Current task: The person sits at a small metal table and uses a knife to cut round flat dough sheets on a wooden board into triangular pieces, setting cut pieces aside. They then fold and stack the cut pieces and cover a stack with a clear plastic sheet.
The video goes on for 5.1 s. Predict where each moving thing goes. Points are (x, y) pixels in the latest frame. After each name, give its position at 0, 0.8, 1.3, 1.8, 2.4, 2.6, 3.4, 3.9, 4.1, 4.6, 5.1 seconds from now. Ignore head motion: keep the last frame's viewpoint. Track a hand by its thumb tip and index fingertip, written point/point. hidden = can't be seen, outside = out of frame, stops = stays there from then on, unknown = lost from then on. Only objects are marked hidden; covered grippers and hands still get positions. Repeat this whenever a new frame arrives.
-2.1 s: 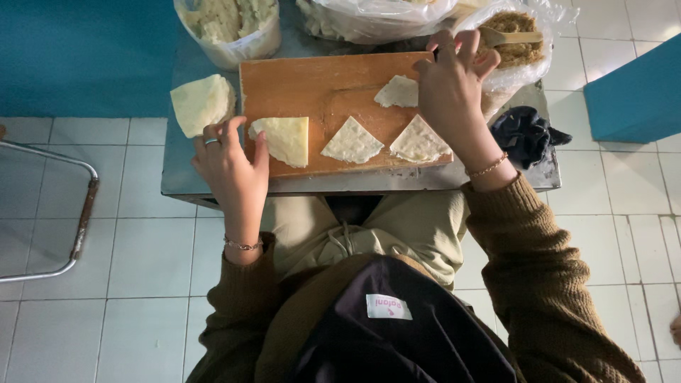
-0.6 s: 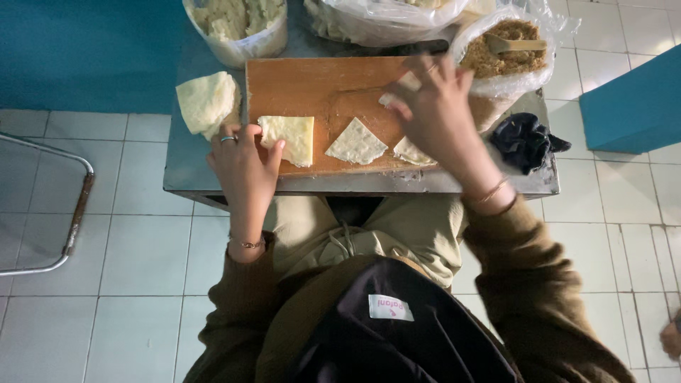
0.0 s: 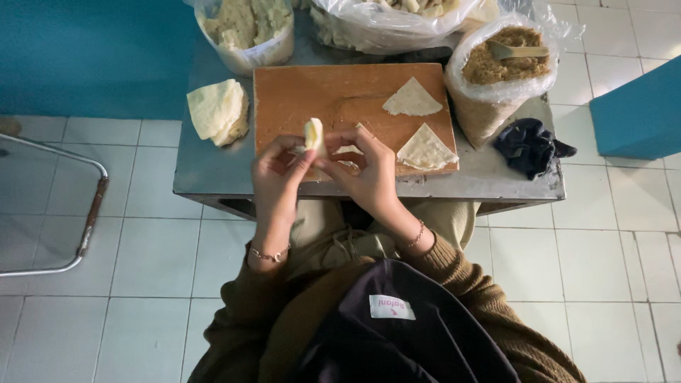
stack of triangular dough sheets: (314, 138) (348, 142) (359, 136) (362, 140) (411, 141) (455, 143) (437, 145) (347, 149) (350, 152) (352, 151) (333, 152)
thin triangular dough piece: hidden hidden hidden (322, 158) (291, 153) (295, 148) (297, 147) (288, 147) stops
left hand: (310, 151)/(305, 144) (328, 165)/(342, 153) (332, 160)/(326, 159) (305, 156)/(301, 159) (278, 151)/(264, 142) (301, 143)/(278, 123) (281, 142)/(273, 129) (304, 167)/(346, 138) (293, 177)/(349, 142) (333, 216)/(345, 144) (307, 156)/(315, 126)
right hand: (317, 163)/(327, 138) (355, 156)/(357, 139) (369, 151)/(373, 136) (367, 151)/(374, 142) (425, 148)/(427, 137) (466, 150)/(470, 140) (450, 153)/(457, 141) (354, 185)/(359, 165) (359, 179)/(364, 161) (349, 191)/(357, 180) (338, 203)/(340, 196)

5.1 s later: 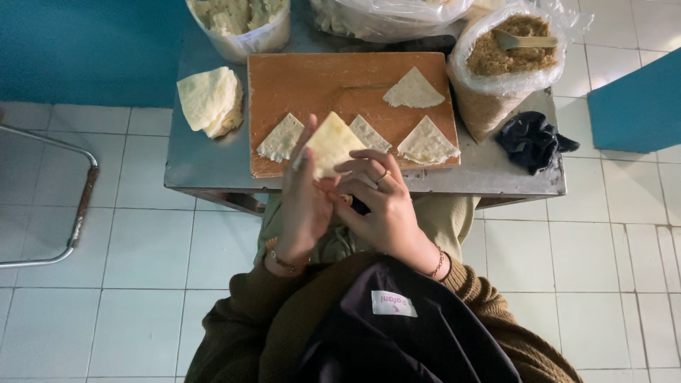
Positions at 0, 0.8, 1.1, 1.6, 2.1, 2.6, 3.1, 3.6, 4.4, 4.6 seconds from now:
stack of triangular dough sheets: (331, 145) (319, 140) (316, 139) (352, 155) (353, 158) (354, 169) (355, 179) (354, 163) (332, 167) (325, 163)
thin triangular dough piece: hidden hidden hidden hidden hidden hidden hidden (356, 190) (363, 168) (369, 163)
left hand: (304, 149)/(312, 117) (303, 150)/(303, 116) (277, 157)/(302, 115) (303, 207)/(340, 131) (334, 214)/(332, 131) (351, 215)/(332, 145) (352, 227)/(335, 153) (332, 182)/(315, 133) (345, 166)/(314, 136) (338, 163)/(306, 124)

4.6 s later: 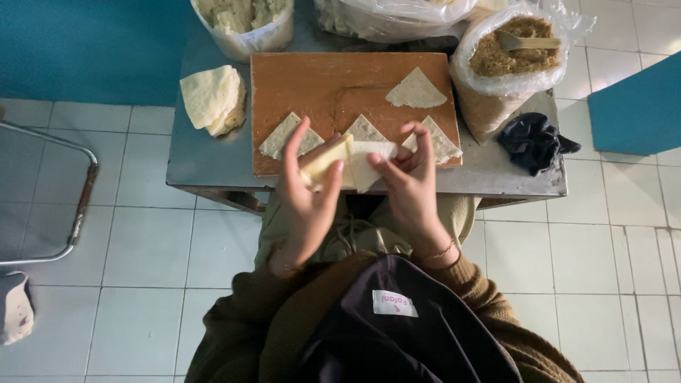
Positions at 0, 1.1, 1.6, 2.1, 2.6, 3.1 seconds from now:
stack of triangular dough sheets: (327, 163) (286, 149) (298, 138) stops
thin triangular dough piece: (370, 163) (347, 86) (352, 90) (342, 89) stops
left hand: (340, 162)/(308, 123) (282, 141)/(242, 103) (283, 147)/(256, 107) (281, 145)/(254, 105) (279, 146)/(251, 105) (278, 145)/(248, 106)
right hand: (376, 155)/(399, 132) (351, 91)/(341, 45) (358, 83)/(361, 73) (342, 100)/(348, 93) (344, 97)/(347, 91) (343, 93)/(347, 88)

